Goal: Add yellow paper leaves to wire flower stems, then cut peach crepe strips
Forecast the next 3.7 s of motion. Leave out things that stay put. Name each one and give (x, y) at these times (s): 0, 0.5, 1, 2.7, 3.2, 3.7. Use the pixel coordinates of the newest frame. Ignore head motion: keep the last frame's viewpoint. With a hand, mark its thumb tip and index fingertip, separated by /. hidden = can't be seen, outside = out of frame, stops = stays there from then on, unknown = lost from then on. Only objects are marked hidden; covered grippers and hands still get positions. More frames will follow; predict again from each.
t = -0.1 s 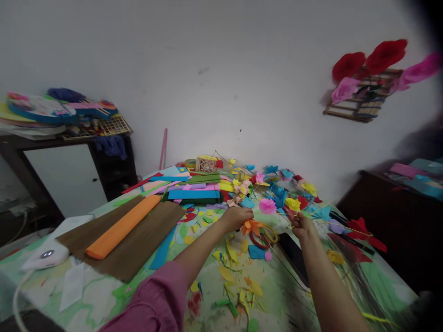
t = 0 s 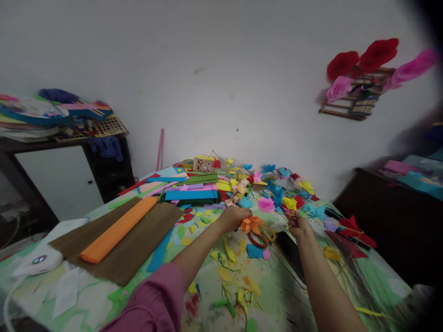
orange paper flower on wire stem: (251, 224) (252, 216) (241, 204) hidden hidden (229, 204)
yellow-wrapped wire stem: hidden hidden hidden (264, 229) (275, 235) (305, 250)
yellow paper flower on wire stem: (289, 203) (285, 203) (280, 204) (263, 202) stops

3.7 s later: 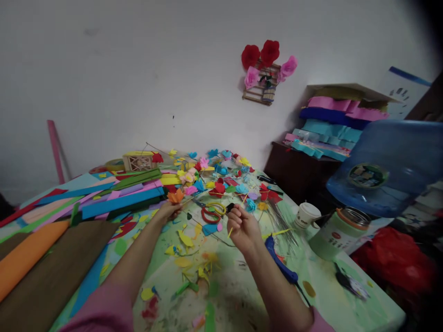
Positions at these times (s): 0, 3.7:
yellow-wrapped wire stem: (239, 210) (232, 220)
left hand: (182, 201)/(183, 202) (239, 302)/(240, 298)
right hand: (236, 206)/(240, 209) (236, 293)/(231, 296)

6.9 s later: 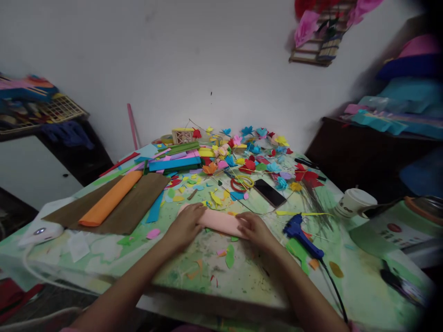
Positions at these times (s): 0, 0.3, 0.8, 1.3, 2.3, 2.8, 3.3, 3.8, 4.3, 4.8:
peach crepe paper roll: (220, 221) (219, 225) (209, 226) (214, 222) stops
left hand: (203, 225)/(208, 211) (200, 225)/(207, 215) (200, 238)/(199, 243) (199, 244)/(204, 247) (199, 246)/(206, 247) (198, 243)/(200, 244) (189, 232)/(188, 236) (188, 224)/(187, 230) (185, 228)/(183, 231) (201, 254)/(215, 236)
right hand: (240, 227)/(235, 218) (239, 230)/(236, 224) (229, 235)/(230, 233) (230, 206)/(233, 209) (244, 236)/(244, 247) (238, 252)/(237, 254) (240, 238)/(241, 244) (240, 232)/(244, 238) stops

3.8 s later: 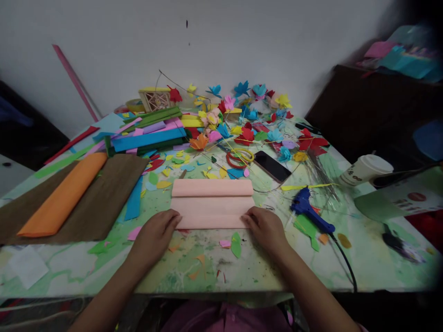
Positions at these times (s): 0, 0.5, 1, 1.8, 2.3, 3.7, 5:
red and yellow handled scissors: (237, 157) (237, 157) (237, 157) (237, 157) (237, 157) (229, 159) (294, 247)
left hand: (180, 217)/(180, 222) (178, 222)/(175, 224) (202, 249)/(216, 226) (181, 267)/(189, 224) (174, 258)/(183, 224) (225, 215)/(223, 215) (241, 224)/(237, 224)
right hand: (245, 216)/(248, 222) (243, 217)/(250, 223) (244, 217)/(251, 223) (245, 246)/(247, 215) outside/(182, 310) (227, 157)/(233, 153) (286, 261)/(290, 233)

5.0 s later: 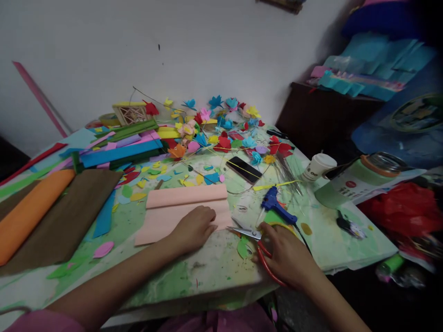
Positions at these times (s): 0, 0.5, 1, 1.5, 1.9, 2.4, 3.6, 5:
red and yellow handled scissors: (262, 240) (259, 234) (257, 230) (257, 225) (257, 224) (257, 225) (249, 226) (238, 227)
left hand: (215, 225)/(212, 226) (213, 225)/(215, 222) (212, 224)/(217, 217) (212, 224)/(217, 216) (212, 224)/(217, 215) (212, 225)/(217, 215) (208, 219)/(214, 203) unknown
right hand: (256, 254)/(260, 228) (257, 244)/(255, 223) (258, 237)/(252, 219) (261, 229)/(250, 215) (260, 230)/(248, 214) (261, 228)/(249, 215) (253, 231)/(240, 216) (244, 230)/(231, 218)

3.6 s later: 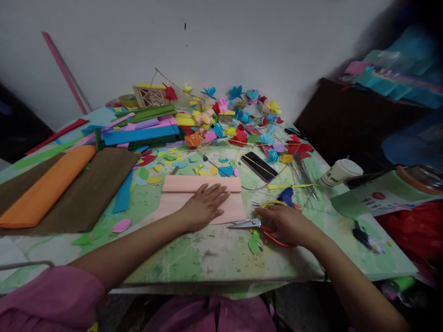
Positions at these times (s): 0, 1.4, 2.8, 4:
red and yellow handled scissors: (264, 224) (252, 223) (243, 226) (234, 224)
right hand: (266, 229)/(254, 212) (257, 227)/(244, 214) (245, 229)/(247, 224) (234, 227)/(225, 209)

